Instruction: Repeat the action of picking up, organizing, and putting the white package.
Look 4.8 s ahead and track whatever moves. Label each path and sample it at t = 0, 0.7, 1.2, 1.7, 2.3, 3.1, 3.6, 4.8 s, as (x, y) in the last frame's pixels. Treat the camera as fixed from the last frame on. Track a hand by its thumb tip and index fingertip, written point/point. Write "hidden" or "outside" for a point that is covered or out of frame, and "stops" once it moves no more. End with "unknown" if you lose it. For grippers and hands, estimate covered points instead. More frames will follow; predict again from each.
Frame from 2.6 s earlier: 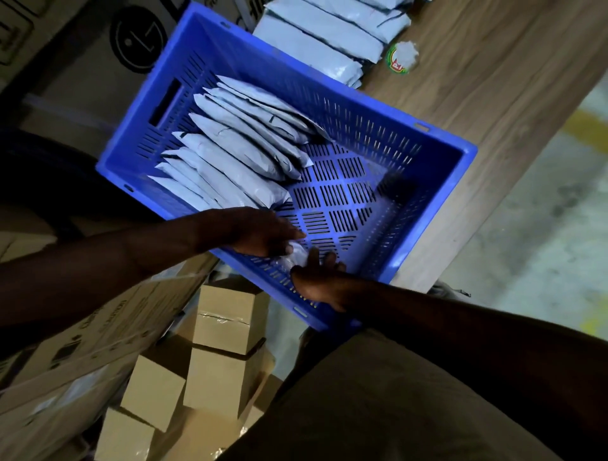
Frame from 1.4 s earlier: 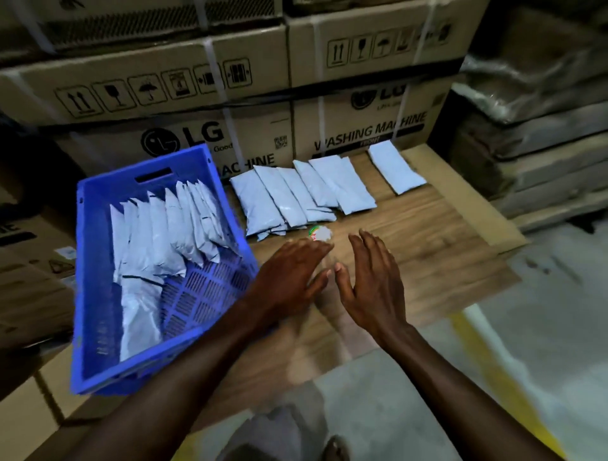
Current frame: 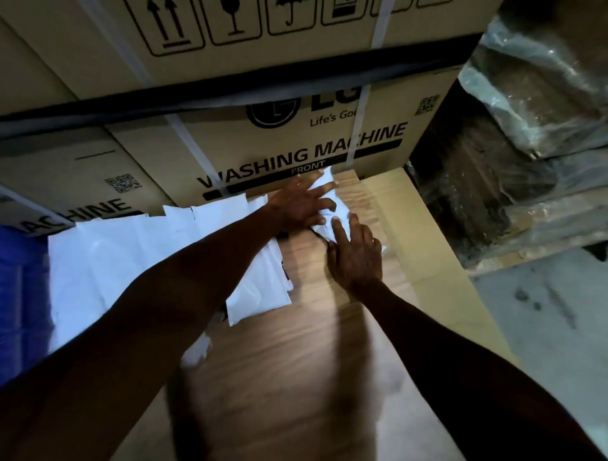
white plastic mailer package: (334, 211) (291, 422) outside outside outside outside outside outside
left hand: (326, 222)/(327, 211) (273, 372)/(273, 356) outside/(212, 455) outside/(191, 439) outside/(196, 431) (234, 460)/(229, 419) (237, 455)/(229, 417) outside/(232, 435)
right hand: (332, 253)/(337, 228) (326, 375)/(310, 344) outside/(245, 444) outside/(210, 435) outside/(213, 426) (252, 451)/(250, 406) (256, 444)/(253, 401) outside/(266, 414)

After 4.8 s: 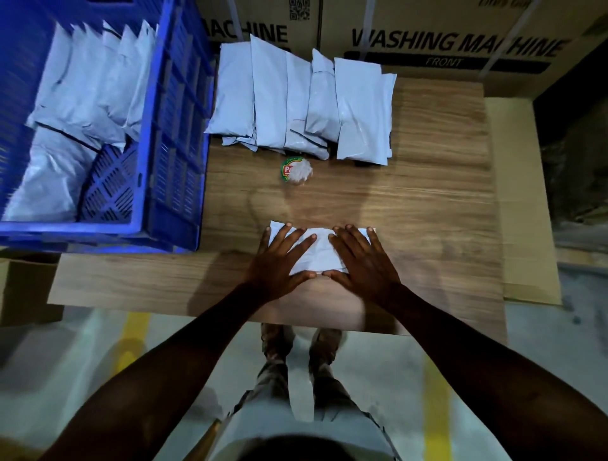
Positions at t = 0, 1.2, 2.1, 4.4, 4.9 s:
white plastic mailer package: (320, 248) outside (31, 134) hidden (45, 183)
left hand: (313, 270)/(311, 235) outside (33, 145)/(80, 124) unknown
right hand: (327, 268)/(336, 236) outside/(39, 137) (27, 150)/(104, 154) unknown

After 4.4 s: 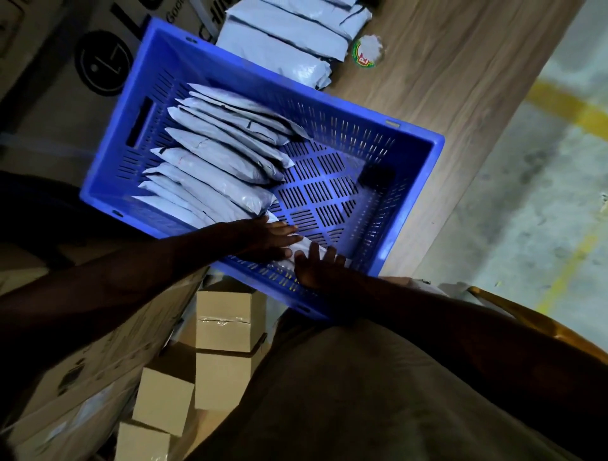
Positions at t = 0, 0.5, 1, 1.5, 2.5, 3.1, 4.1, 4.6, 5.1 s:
white plastic mailer package: outside outside outside outside outside outside (450, 67) (445, 73) (440, 74)

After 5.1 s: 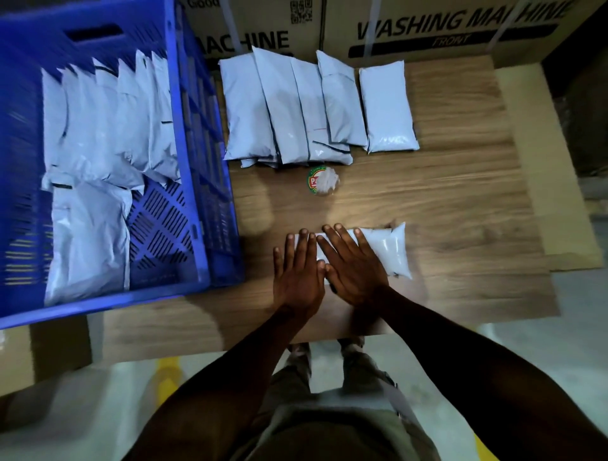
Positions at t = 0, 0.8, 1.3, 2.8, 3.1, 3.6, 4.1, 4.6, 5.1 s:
white plastic mailer package: (350, 253) (360, 258) (359, 257) (348, 264) (358, 267) (373, 252) (297, 202) (11, 156) (37, 191)
left hand: (317, 263)/(308, 237) (355, 259)/(350, 232) (355, 259)/(348, 233) (332, 273)/(323, 243) (336, 288)/(329, 257) (343, 265)/(336, 237) (249, 217)/(248, 170) outside/(5, 118) (30, 179)/(56, 155)
right hand: (328, 262)/(324, 235) (371, 257)/(369, 227) (370, 257)/(369, 228) (353, 269)/(359, 234) (362, 286)/(367, 245) (377, 277)/(385, 228) (310, 244)/(327, 184) (76, 210)/(107, 162) (70, 228)/(110, 194)

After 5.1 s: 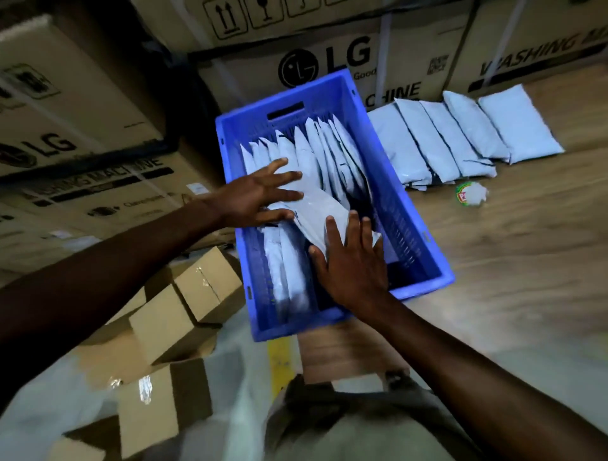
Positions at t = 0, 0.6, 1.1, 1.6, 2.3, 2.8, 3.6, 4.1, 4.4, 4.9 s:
white plastic mailer package: (318, 214) (322, 254) (315, 266) (305, 272) (306, 269) (302, 266) (300, 257) stops
left hand: (291, 211)/(297, 194) (309, 247)/(318, 242) (308, 254)/(317, 246) (302, 255)/(310, 254) (295, 257)/(308, 254) (288, 258)/(300, 253) (321, 212)/(337, 206) (398, 230)/(408, 212) (521, 268)/(516, 239) (567, 195)/(558, 173)
right hand: (315, 247)/(332, 219) (318, 250)/(341, 251) (307, 255)/(328, 266) (300, 267)/(302, 284) (303, 266)/(305, 275) (324, 261)/(317, 258) (333, 224)/(362, 220) (460, 240)/(493, 221) (585, 268)/outside outside

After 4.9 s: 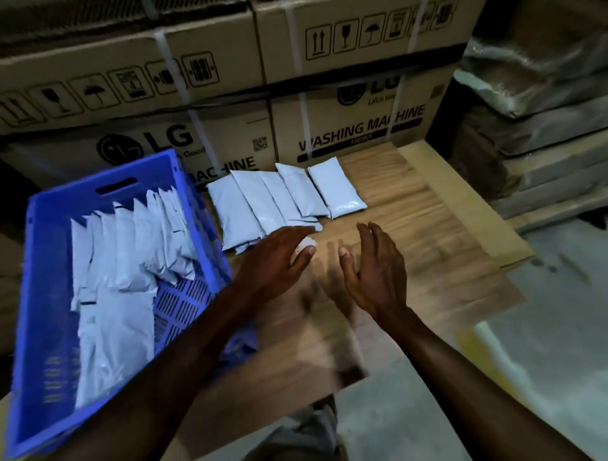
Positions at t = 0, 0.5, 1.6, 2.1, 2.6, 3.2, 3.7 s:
white plastic mailer package: (336, 187) (336, 175) (367, 204) (346, 293) (345, 295) stops
left hand: (311, 248)/(312, 230) (331, 183)/(335, 172) (373, 204)/(362, 194) (354, 297)/(337, 291) (324, 301)/(314, 285) stops
right hand: (347, 249)/(364, 229) (337, 197)/(346, 187) (387, 210)/(379, 198) (367, 298)/(351, 283) (335, 298)/(326, 281) (333, 303)/(328, 283) (335, 298)/(327, 281)

